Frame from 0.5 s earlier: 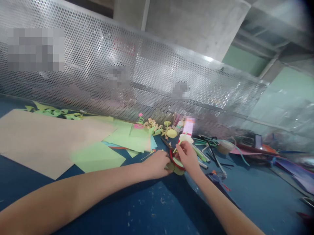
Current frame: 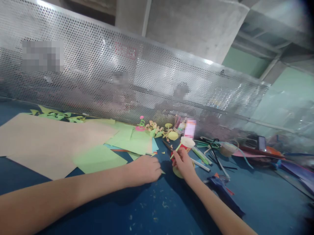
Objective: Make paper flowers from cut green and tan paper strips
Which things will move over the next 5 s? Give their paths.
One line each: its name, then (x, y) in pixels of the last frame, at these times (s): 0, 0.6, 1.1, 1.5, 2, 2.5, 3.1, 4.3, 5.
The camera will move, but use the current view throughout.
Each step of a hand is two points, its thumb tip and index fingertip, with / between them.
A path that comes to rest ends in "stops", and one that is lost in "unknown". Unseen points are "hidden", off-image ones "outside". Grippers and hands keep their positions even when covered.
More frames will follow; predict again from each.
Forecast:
rolled green paper stem: (176, 151) (162, 157) (154, 161) (154, 161) (161, 156) (168, 152) (158, 157) (157, 152) (155, 148)
green paper disc: (160, 171) (148, 175) (147, 176) (147, 176) (153, 168) stops
blue hot glue gun: (223, 193) (223, 193) (223, 193) (223, 193) (223, 193) (223, 193) (223, 193) (233, 165) (176, 164)
left hand: (158, 173)/(155, 176) (145, 168)/(148, 166) (145, 169)/(149, 168) (144, 170)/(150, 168) (144, 167)/(148, 165) (151, 184)/(159, 175) (153, 166)/(155, 162) (157, 159)/(158, 162) (154, 156)/(152, 162)
right hand: (174, 151)/(175, 154) (158, 165)/(156, 163) (152, 168)/(151, 170) (151, 171)/(151, 172) (155, 165)/(154, 165) (162, 160)/(162, 161) (158, 166)/(158, 170) (221, 163)/(229, 178) (168, 164)/(177, 177)

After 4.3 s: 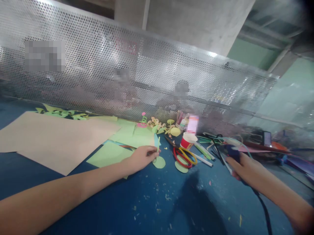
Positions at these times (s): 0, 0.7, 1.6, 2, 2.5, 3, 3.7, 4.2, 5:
rolled green paper stem: (158, 146) (156, 143) (157, 143) (157, 143) (157, 143) (156, 141) (158, 142) (165, 144) (161, 147)
blue hot glue gun: (235, 158) (178, 158) (177, 158) (176, 158) (191, 153) (216, 172) (216, 181) stops
left hand: (158, 153)/(160, 156) (156, 150)/(154, 156) (156, 152)/(153, 158) (155, 152)/(152, 157) (156, 151)/(154, 157) (156, 150)/(154, 155) (157, 150)/(159, 150) (155, 148)/(159, 148) (153, 162)/(155, 158)
right hand: (223, 157)/(231, 171) (170, 158)/(179, 170) (170, 160)/(179, 170) (171, 159)/(180, 170) (182, 152)/(189, 165) (210, 171)/(220, 172) (157, 153)/(159, 145) (162, 150)/(162, 152) (160, 155)/(159, 157)

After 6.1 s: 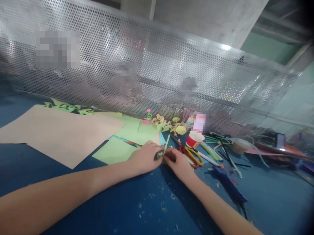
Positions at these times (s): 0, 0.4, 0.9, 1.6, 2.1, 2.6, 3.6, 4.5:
rolled green paper stem: (166, 146) (167, 145) (165, 145) (160, 144) (170, 147) (173, 147) (172, 146) (168, 147)
left hand: (162, 158)/(164, 152) (160, 158)/(165, 153) (155, 148)/(163, 146) (156, 140)/(159, 141) (163, 152)/(167, 148) (161, 162)/(162, 159) (160, 160)/(163, 155) (162, 156)/(164, 152)
right hand: (165, 157)/(163, 155) (170, 158)/(166, 154) (176, 152)/(170, 147) (176, 151)/(173, 149) (167, 153)/(167, 155) (168, 153)/(167, 155) (171, 152)/(168, 148) (167, 154)/(164, 155)

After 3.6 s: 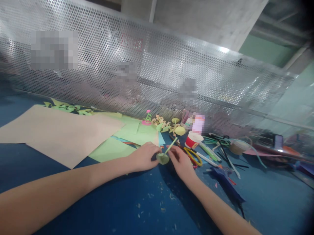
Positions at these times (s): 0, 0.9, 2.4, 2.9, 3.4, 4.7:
rolled green paper stem: (171, 146) (167, 147) (167, 148) (165, 149) stops
tan paper sheet: (73, 135) (73, 135) (73, 135) (76, 137) (80, 138) hidden
tan paper sheet: (23, 126) (23, 126) (23, 126) (23, 126) (6, 131) hidden
left hand: (159, 160)/(162, 155) (161, 156)/(163, 152) (130, 114)/(132, 119) unknown
right hand: (170, 152)/(167, 148) (166, 154)/(163, 156) (164, 155)/(162, 152) (161, 157)/(160, 152) (161, 155)/(160, 152) (159, 158)/(159, 154)

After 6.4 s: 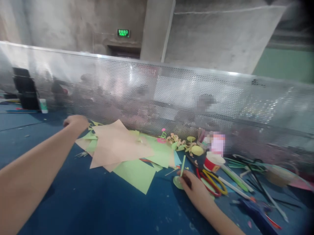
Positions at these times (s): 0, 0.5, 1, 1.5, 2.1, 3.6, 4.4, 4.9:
rolled green paper stem: (183, 168) (184, 170) (180, 175) (180, 176) (180, 176) (182, 175) stops
green paper disc: (180, 182) (182, 185) (178, 186) stops
right hand: (181, 178)/(179, 176) (184, 176)/(184, 176) (182, 180)/(180, 180) (181, 180)/(179, 179) (181, 180)/(179, 180) (183, 179)/(180, 181) (189, 164)/(183, 164) (204, 168)/(200, 166)

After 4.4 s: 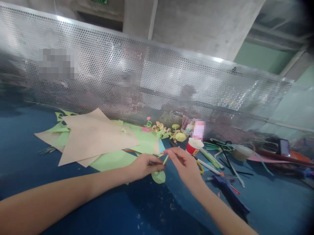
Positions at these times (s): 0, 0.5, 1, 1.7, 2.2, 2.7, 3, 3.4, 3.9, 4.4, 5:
rolled green paper stem: (164, 163) (165, 162) (165, 161) (163, 160) (164, 161) (164, 163) (164, 163) (164, 163) (164, 163) (165, 162) (158, 158)
red and yellow scissors: (196, 165) (196, 165) (196, 165) (188, 164) (196, 173) (188, 167) (187, 165) (187, 164) (188, 162) (190, 156) (174, 154)
left hand: (165, 168)/(167, 170) (164, 167)/(166, 170) (164, 171)/(166, 171) (162, 168)/(164, 170) (163, 167)/(163, 172) (163, 169)/(164, 174) (162, 169)/(164, 173) (162, 169)/(164, 174) (163, 169)/(165, 174) (162, 169)/(165, 173) (159, 168)/(163, 162)
right hand: (170, 153)/(165, 153) (185, 154)/(182, 153) (226, 184)/(235, 188) (192, 167)/(196, 168) (191, 177)/(196, 172) (181, 173)/(189, 163) (181, 172)/(188, 162) (182, 171)/(189, 162) (184, 167)/(193, 162) (180, 159)/(192, 160) (176, 155)/(175, 158)

